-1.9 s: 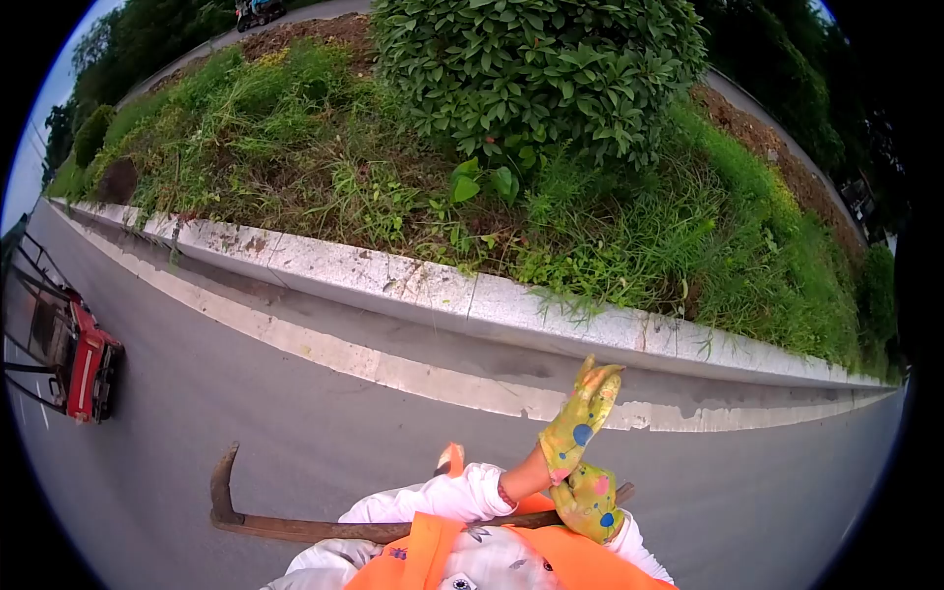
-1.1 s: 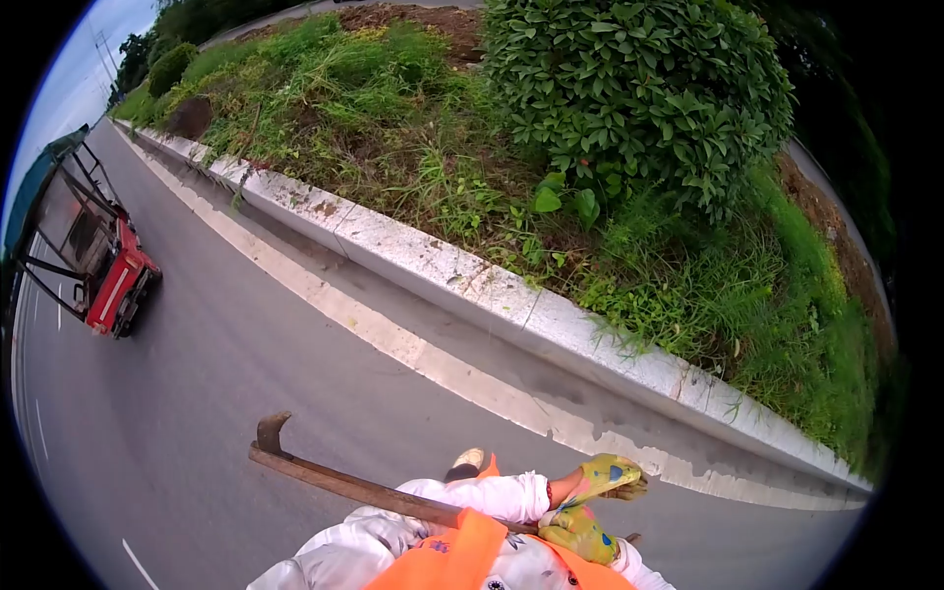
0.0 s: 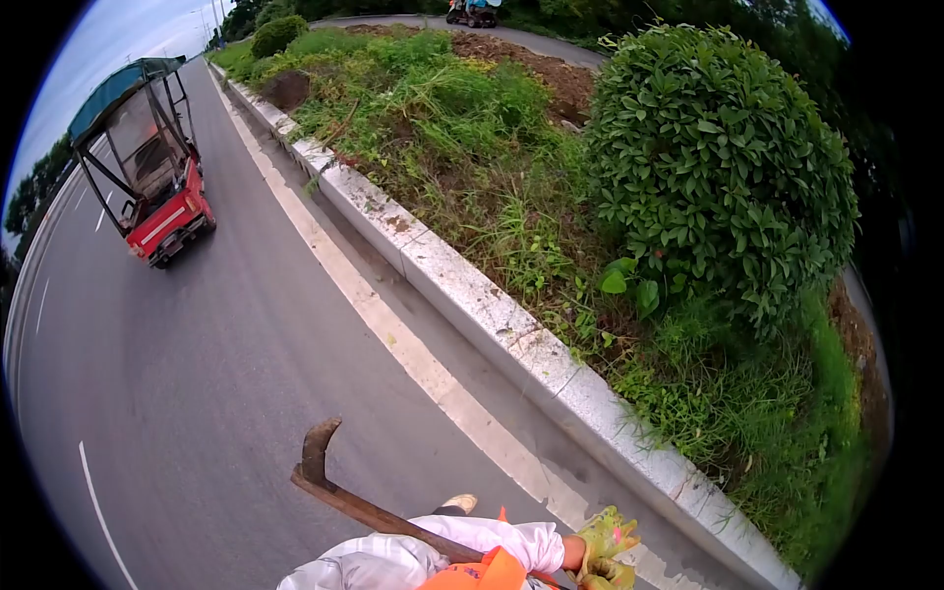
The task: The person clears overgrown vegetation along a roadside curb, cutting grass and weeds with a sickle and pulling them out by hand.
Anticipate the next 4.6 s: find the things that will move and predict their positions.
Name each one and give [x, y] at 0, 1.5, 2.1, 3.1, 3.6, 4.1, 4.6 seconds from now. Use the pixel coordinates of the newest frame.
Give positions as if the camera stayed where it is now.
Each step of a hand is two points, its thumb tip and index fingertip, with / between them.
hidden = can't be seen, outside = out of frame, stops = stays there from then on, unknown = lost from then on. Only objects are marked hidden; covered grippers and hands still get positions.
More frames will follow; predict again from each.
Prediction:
wooden-handled sickle: [401, 528] outside [650, 554] [748, 540] [732, 522] [775, 549] [764, 519]
left hand: [615, 560]/[626, 553] [667, 542]/[666, 545] outside [687, 540]/[678, 543] [710, 560]/[706, 563] [731, 553]/[725, 561] [766, 476]/[751, 491]
right hand: [583, 578]/[581, 574] outside/[570, 585] outside [727, 544]/[725, 547] [729, 573]/[725, 577] [756, 565]/[755, 569] [755, 559]/[752, 563]

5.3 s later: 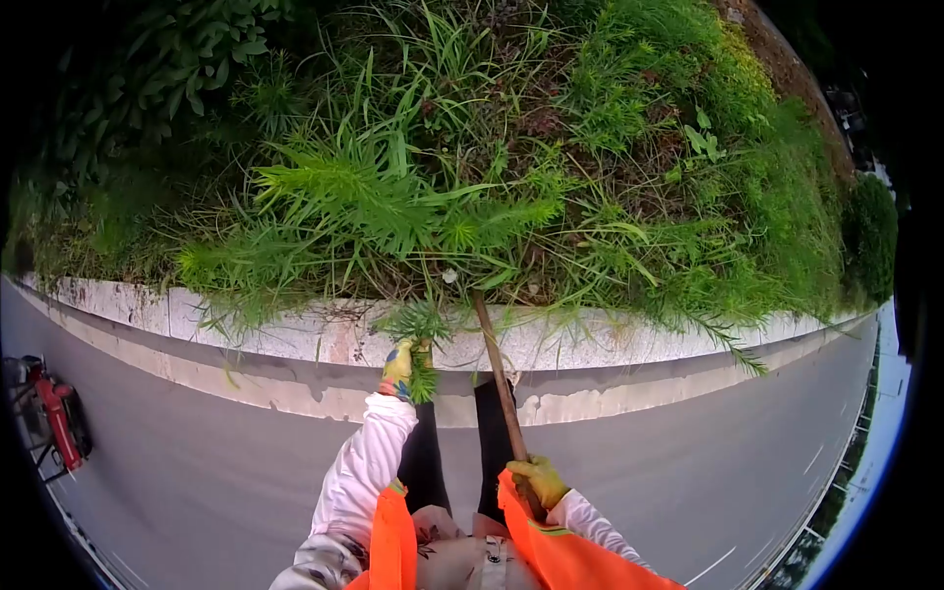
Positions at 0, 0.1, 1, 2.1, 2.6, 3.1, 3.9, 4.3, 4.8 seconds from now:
wooden-handled sickle: [499, 376] [512, 374] [570, 317] [559, 317] [505, 301] [513, 312] [614, 402] [609, 302] [662, 274]
bunch of tall leafy weeds: [420, 336] [438, 343] [356, 237] [493, 311] [373, 285] [478, 326] [599, 317] [554, 289] [567, 266]
left hand: [408, 341]/[420, 343] [425, 348]/[439, 352] [409, 251]/[399, 245] [467, 339]/[467, 318] [371, 306]/[356, 289] [469, 367]/[463, 357] [602, 387]/[610, 382] [523, 346]/[529, 343] [552, 343]/[549, 337]
right hand: [508, 463]/[512, 466] [533, 476]/[537, 479] [580, 425]/[585, 427] [555, 417]/[558, 424] [510, 372]/[518, 380] [539, 379]/[544, 380] [612, 452]/[618, 449] [619, 440]/[625, 440] [637, 435]/[642, 437]

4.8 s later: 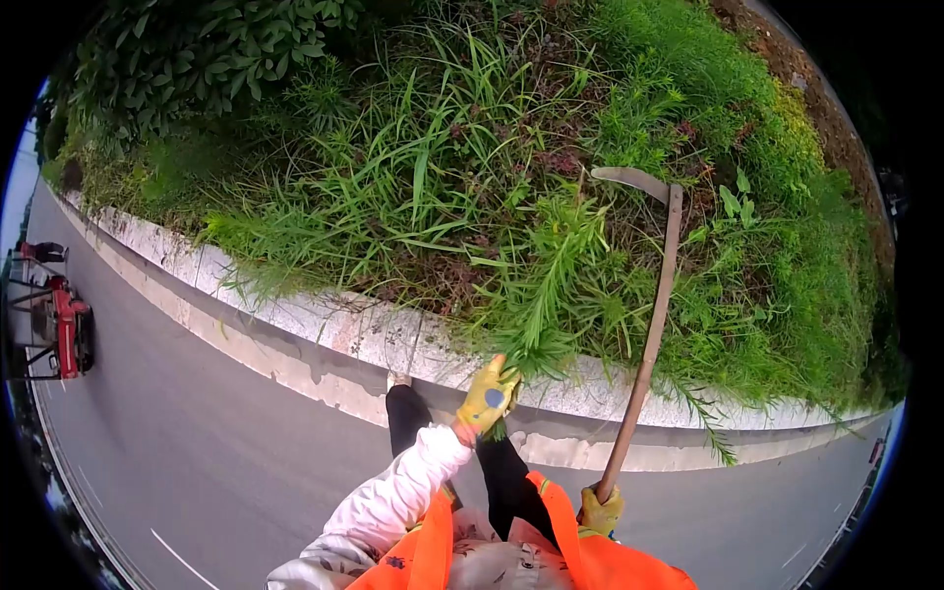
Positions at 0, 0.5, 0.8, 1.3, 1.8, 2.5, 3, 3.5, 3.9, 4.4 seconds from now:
wooden-handled sickle: [653, 332] [700, 318] [672, 335] [668, 356] [719, 390] [597, 308] [322, 255] [209, 245] [214, 230] [148, 212]
bunch of tall leafy weeds: [546, 302] [676, 308] [525, 232] [432, 188] [610, 221] [456, 209] [160, 347] [161, 379] [159, 276] [176, 215]
left hand: [517, 374]/[517, 368] [631, 374]/[628, 345] [533, 293]/[531, 292] [530, 288]/[525, 300] [626, 310]/[615, 300] [310, 342]/[331, 332] [96, 391]/[100, 389] [110, 386]/[114, 385] [95, 259]/[102, 255] [141, 271]/[155, 277]
right hand: [587, 489]/[592, 493] [598, 488]/[603, 493] [591, 496]/[596, 498] [600, 512]/[602, 512] [589, 511]/[592, 502] [487, 510]/[484, 499] [328, 476]/[335, 462] [244, 438]/[253, 425] [186, 395]/[200, 389] [152, 359]/[163, 359]

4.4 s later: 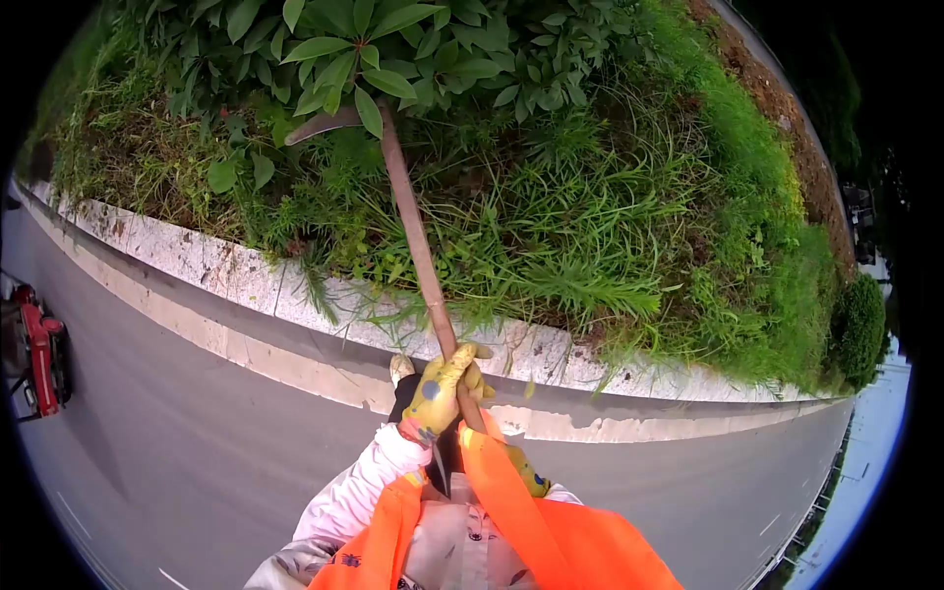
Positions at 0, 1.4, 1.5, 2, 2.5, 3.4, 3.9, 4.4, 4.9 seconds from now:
wooden-handled sickle: [417, 248] [459, 119] [454, 115] [487, 126] [409, 135] [456, 112] [230, 299] [217, 301] [231, 260]
bunch of weeds with roots: [590, 291] [564, 280] [552, 262] [586, 171] [497, 289] [654, 233] outside [253, 220] [253, 220]
left hand: [462, 352]/[478, 355] [454, 238]/[454, 241] [451, 234]/[451, 239] [448, 240]/[449, 242] [450, 238]/[451, 239] [439, 247]/[442, 252] [270, 285]/[285, 287] [248, 278]/[258, 279] [264, 244]/[277, 248]
right hand: [471, 461]/[462, 452] [560, 281]/[566, 271] [547, 252]/[546, 239] [562, 168]/[567, 171] [506, 297]/[509, 297] [638, 246]/[635, 231] [176, 16]/[196, 13] [171, 175]/[177, 152] [348, 197]/[363, 176]

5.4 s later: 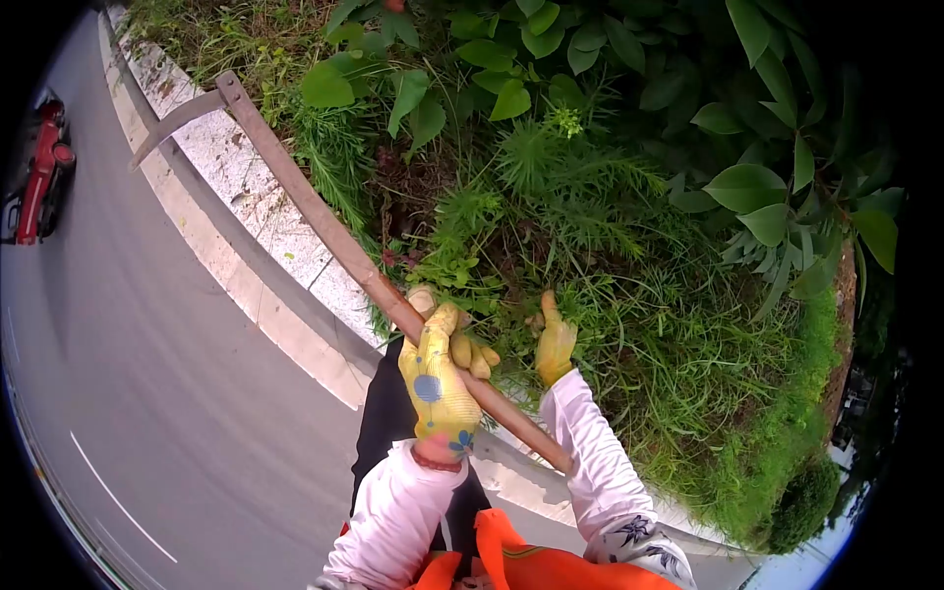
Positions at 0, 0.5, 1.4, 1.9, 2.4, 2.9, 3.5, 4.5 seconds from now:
wooden-handled sickle: [354, 263] [441, 261] [477, 326] [477, 332] [485, 336] [498, 323] [498, 350] [702, 381]
weed stalk with root clump: [538, 302] [551, 293] [520, 345] [518, 341] [521, 359] [530, 360] [521, 374] [628, 387]
left hand: [446, 311]/[449, 311] [496, 332]/[482, 320] [520, 367]/[514, 370] [516, 363]/[511, 368] [525, 382]/[514, 383] [533, 387]/[528, 387] [518, 415]/[512, 403] [601, 451]/[594, 433]
right hand: [552, 289]/[539, 317] [582, 271]/[571, 304] [518, 345]/[507, 352] [516, 335]/[502, 354] [516, 354]/[510, 376] [527, 360]/[520, 375] [519, 362]/[510, 367] [652, 391]/[639, 401]

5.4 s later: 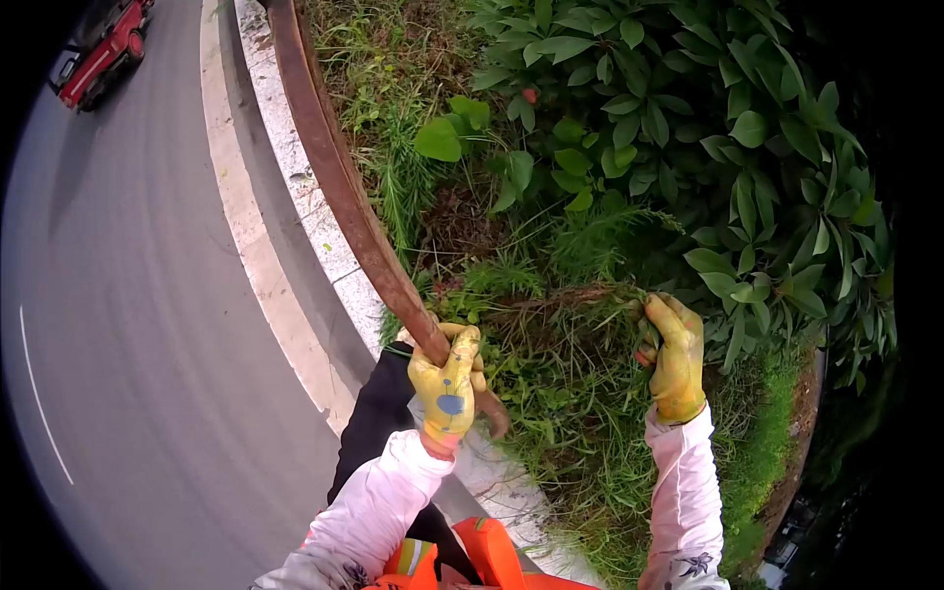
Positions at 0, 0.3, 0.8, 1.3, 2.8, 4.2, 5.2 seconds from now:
wooden-handled sickle: [354, 214] [395, 304] [397, 278] [420, 291] [409, 211] [512, 349] [472, 301]
weed stalk with root clump: [590, 298] [577, 72] hidden hidden hidden hidden hidden
small tuft of grass: hidden hidden hidden [534, 318] [406, 236] hidden hidden
handful of green weeds: hidden hidden hidden hidden hidden [569, 425] [730, 68]
left hand: [468, 334]/[465, 332] [433, 307]/[434, 309] [446, 295]/[444, 297] [462, 309]/[457, 308] [463, 344]/[475, 331] [531, 343]/[525, 351] [507, 326]/[505, 326]
right hand: [668, 284]/[654, 290] [717, 61]/[713, 25] [510, 254]/[512, 244] [518, 331]/[526, 338] [450, 261]/[466, 242] [567, 428]/[550, 434] [706, 100]/[673, 104]

